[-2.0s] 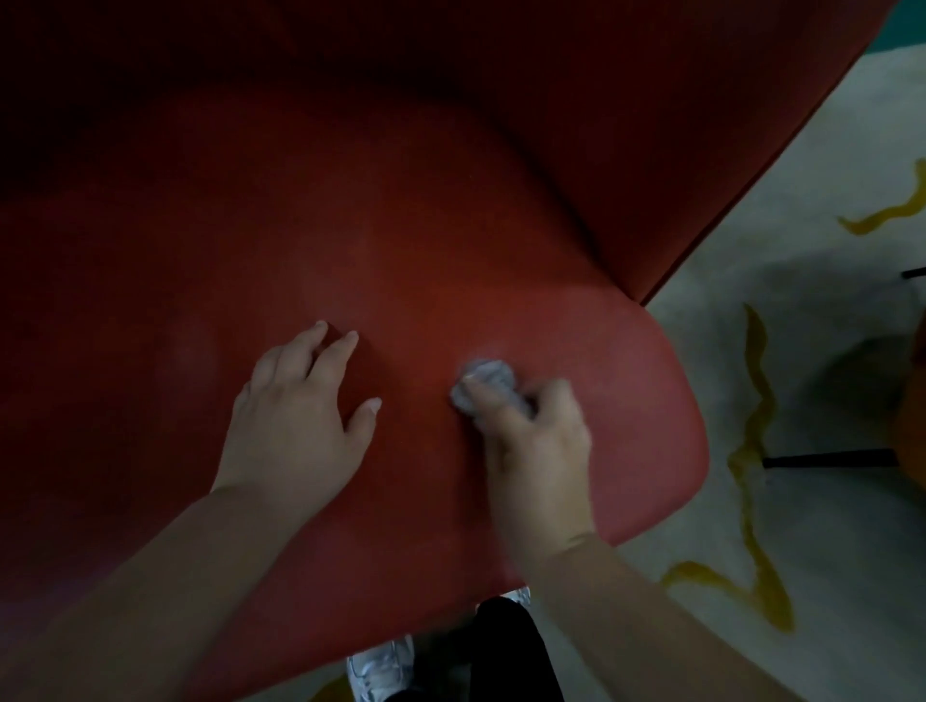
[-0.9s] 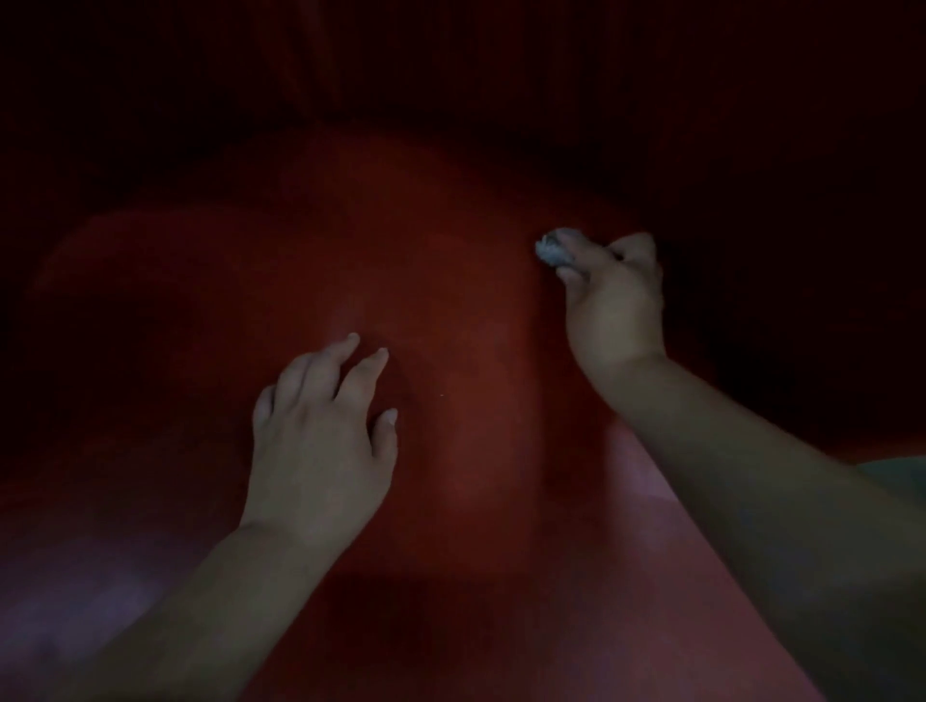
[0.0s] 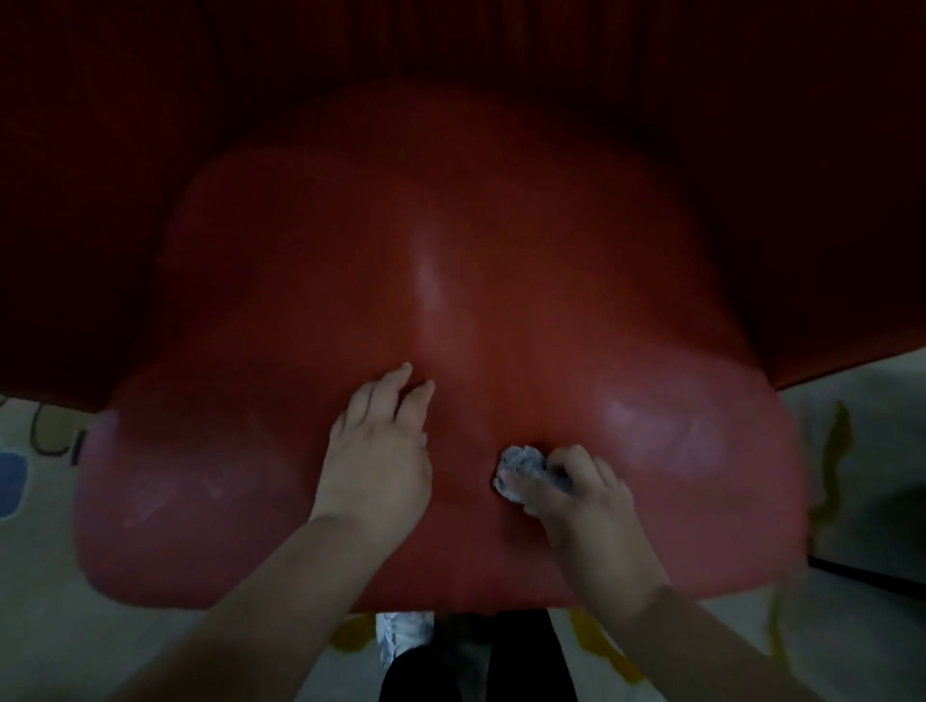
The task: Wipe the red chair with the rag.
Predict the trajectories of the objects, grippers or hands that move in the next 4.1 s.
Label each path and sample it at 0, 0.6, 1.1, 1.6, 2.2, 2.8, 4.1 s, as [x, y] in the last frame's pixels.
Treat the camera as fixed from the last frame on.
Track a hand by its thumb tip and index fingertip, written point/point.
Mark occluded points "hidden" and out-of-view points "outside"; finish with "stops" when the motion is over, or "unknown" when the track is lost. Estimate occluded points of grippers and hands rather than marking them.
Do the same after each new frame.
small gray rag: [522, 473] [576, 458] hidden hidden hidden hidden outside
left hand: [418, 436]/[423, 379] [261, 550]/[266, 426] unknown
right hand: [529, 516]/[506, 474] [571, 494]/[548, 400] unknown

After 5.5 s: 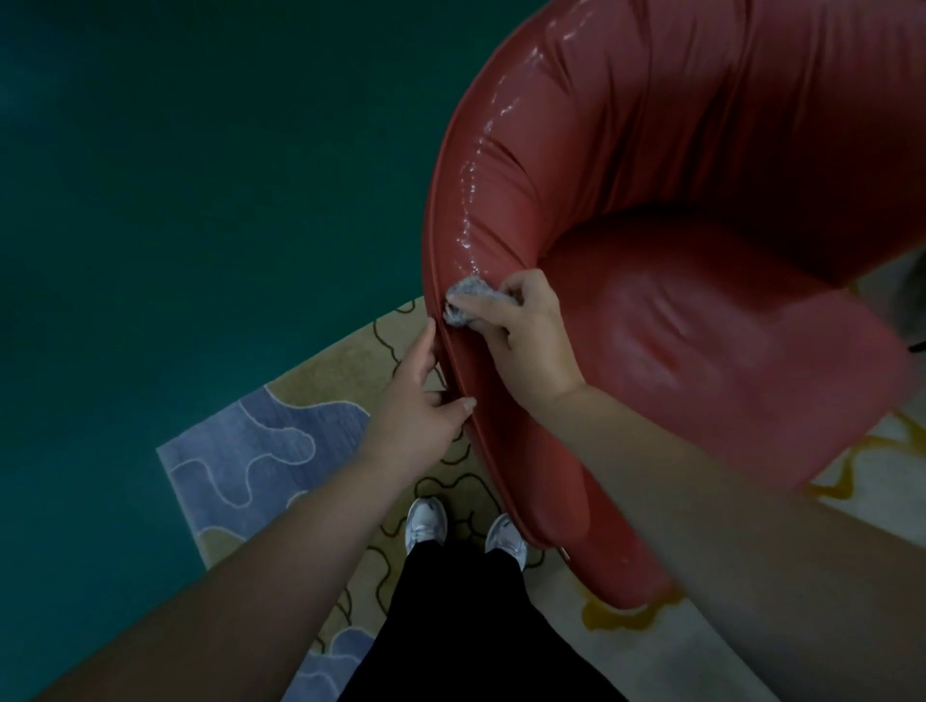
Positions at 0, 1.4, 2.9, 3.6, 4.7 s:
small gray rag: [472, 300] [464, 238] [463, 184] [468, 200] [520, 132]
left hand: [472, 396]/[428, 312] [449, 317]/[424, 260] [450, 311]/[419, 268] [453, 309]/[421, 264] [444, 146]/[442, 122]
right hand: [480, 321]/[457, 297] [475, 255]/[447, 232] [467, 207]/[449, 181] [469, 212]/[450, 196] [517, 146]/[520, 102]

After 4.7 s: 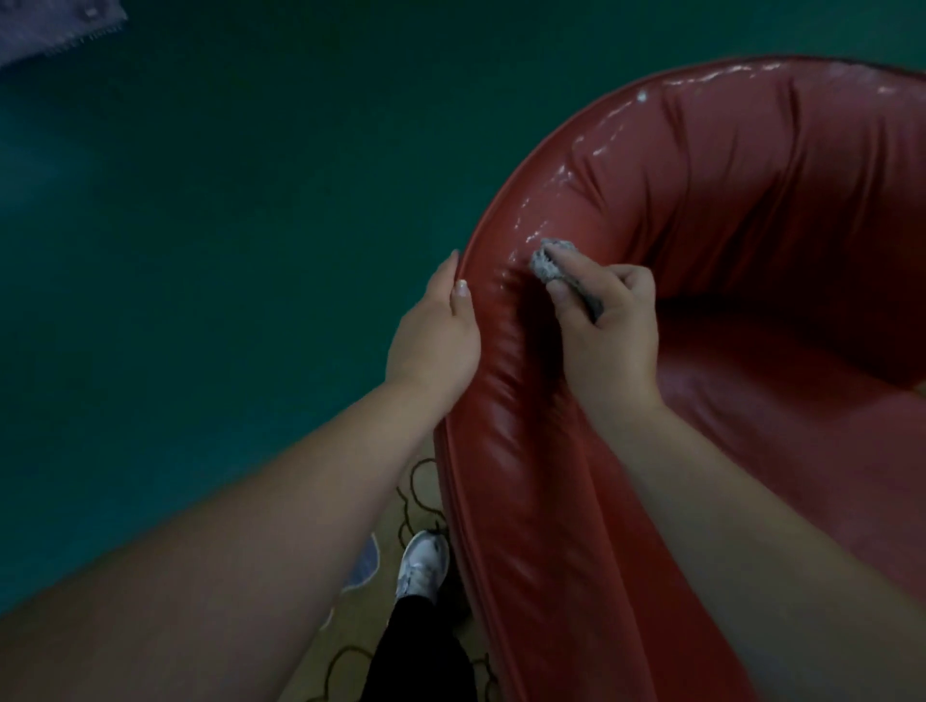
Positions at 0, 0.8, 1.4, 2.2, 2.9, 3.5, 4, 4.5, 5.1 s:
small gray rag: [557, 268] [525, 247] [520, 268] [540, 260] [534, 192] [592, 126] [620, 96] [603, 110] [615, 114]
left hand: [460, 277]/[456, 245] [463, 240]/[477, 214] [461, 242]/[474, 216] [461, 239]/[475, 213] [486, 191]/[500, 187] [539, 139]/[546, 150] [547, 126]/[552, 133] [537, 142]/[548, 137] [582, 110]/[595, 109]
right hand: [553, 282]/[557, 235] [525, 268]/[510, 237] [523, 287]/[500, 257] [535, 286]/[518, 256] [539, 211]/[517, 185] [593, 145]/[578, 121] [620, 117]/[603, 88] [598, 127]/[583, 109] [600, 143]/[597, 104]

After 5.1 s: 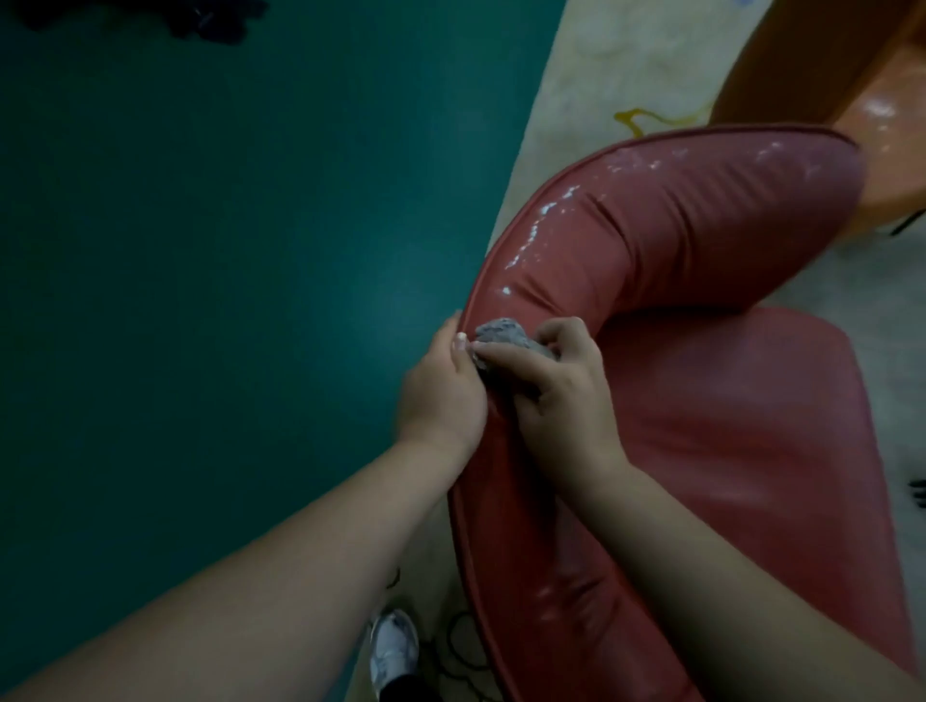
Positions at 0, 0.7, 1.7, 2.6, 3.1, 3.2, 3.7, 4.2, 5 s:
small gray rag: [503, 343] [532, 232] [565, 220] [563, 193] [554, 193] [578, 173] [574, 172] [676, 166] [637, 147]
left hand: [454, 337]/[453, 311] [479, 276]/[487, 254] [515, 211]/[533, 217] [516, 207]/[534, 213] [517, 205]/[536, 215] [517, 204]/[535, 213] [519, 201]/[536, 213] [583, 160]/[587, 163] [623, 202]/[580, 173]
right hand: [507, 375]/[480, 344] [528, 252]/[511, 229] [555, 236]/[545, 211] [543, 209]/[540, 192] [541, 208]/[531, 200] [569, 187]/[560, 179] [563, 185]/[560, 178] [670, 168]/[724, 127] [630, 157]/[627, 144]

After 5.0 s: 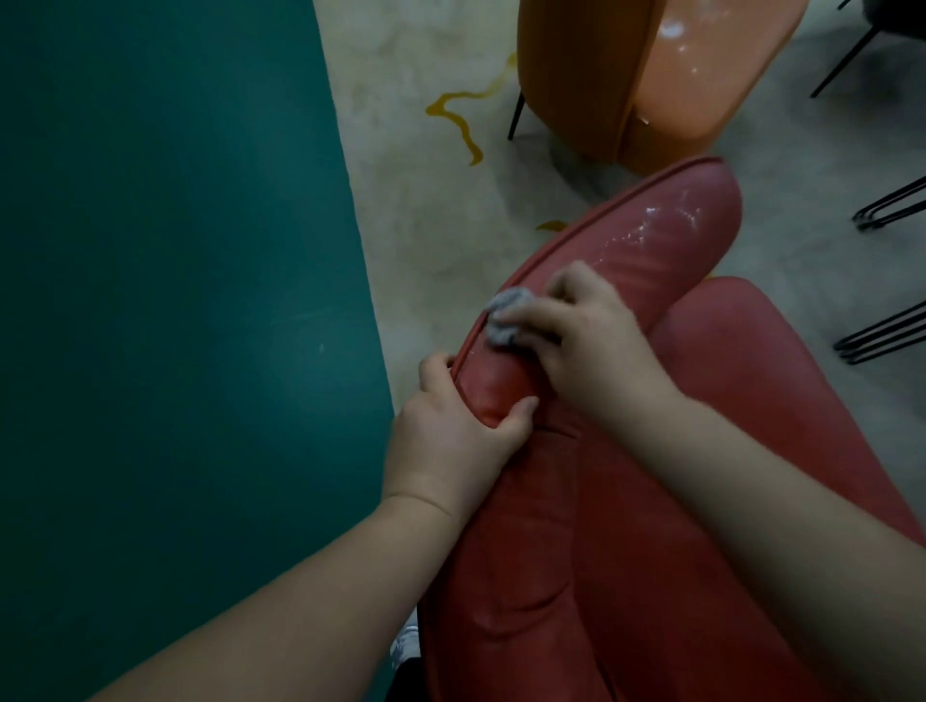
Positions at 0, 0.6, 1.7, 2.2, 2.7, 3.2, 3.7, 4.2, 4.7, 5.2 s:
small gray rag: [509, 314] [507, 318] [601, 246] [605, 229] [609, 250] [602, 312] [641, 298] [683, 191] [657, 210] [646, 230]
left hand: [530, 395]/[454, 354] [536, 401]/[453, 353] [516, 374]/[463, 335] [511, 377]/[458, 339] [509, 375]/[457, 337] [520, 304]/[493, 300] [587, 208]/[576, 228] [593, 209]/[572, 226] [593, 212]/[570, 224] [585, 209]/[577, 229]
right hand: [508, 331]/[495, 311] [510, 339]/[497, 322] [600, 262]/[595, 231] [602, 243]/[598, 216] [601, 269]/[601, 237] [595, 325]/[604, 286] [632, 305]/[655, 267] [679, 209]/[689, 173] [656, 230]/[656, 190] [649, 249]/[647, 213]

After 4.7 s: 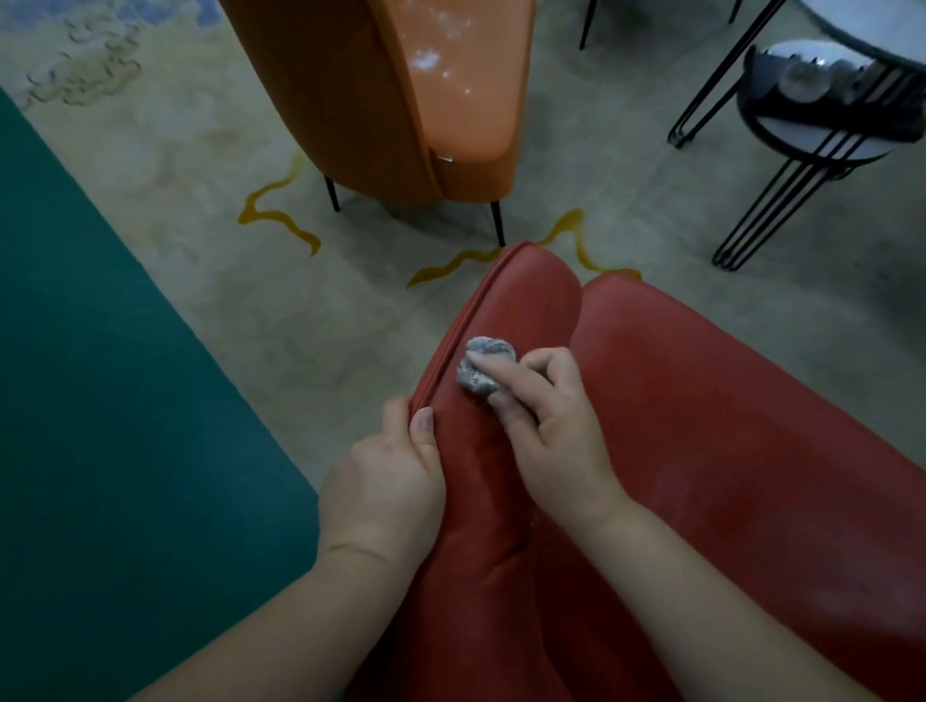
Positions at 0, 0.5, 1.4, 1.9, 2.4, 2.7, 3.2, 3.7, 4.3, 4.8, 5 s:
small gray rag: [486, 365] [486, 394] [502, 457] [501, 483] [493, 455] [516, 345] [512, 637] [493, 654] outside outside outside
left hand: [419, 406]/[407, 402] [409, 401]/[418, 405] [427, 406]/[417, 362] [419, 404]/[415, 359] [420, 405]/[415, 363] [417, 403]/[415, 363] [421, 402]/[416, 364] [428, 411]/[406, 369] outside/[277, 666] outside outside
right hand: [498, 386]/[473, 345] [501, 412]/[477, 376] [503, 480]/[485, 440] [511, 504]/[490, 465] [503, 475]/[489, 433] [518, 371]/[509, 328] [513, 668]/[484, 633] [495, 682]/[464, 644] outside outside outside

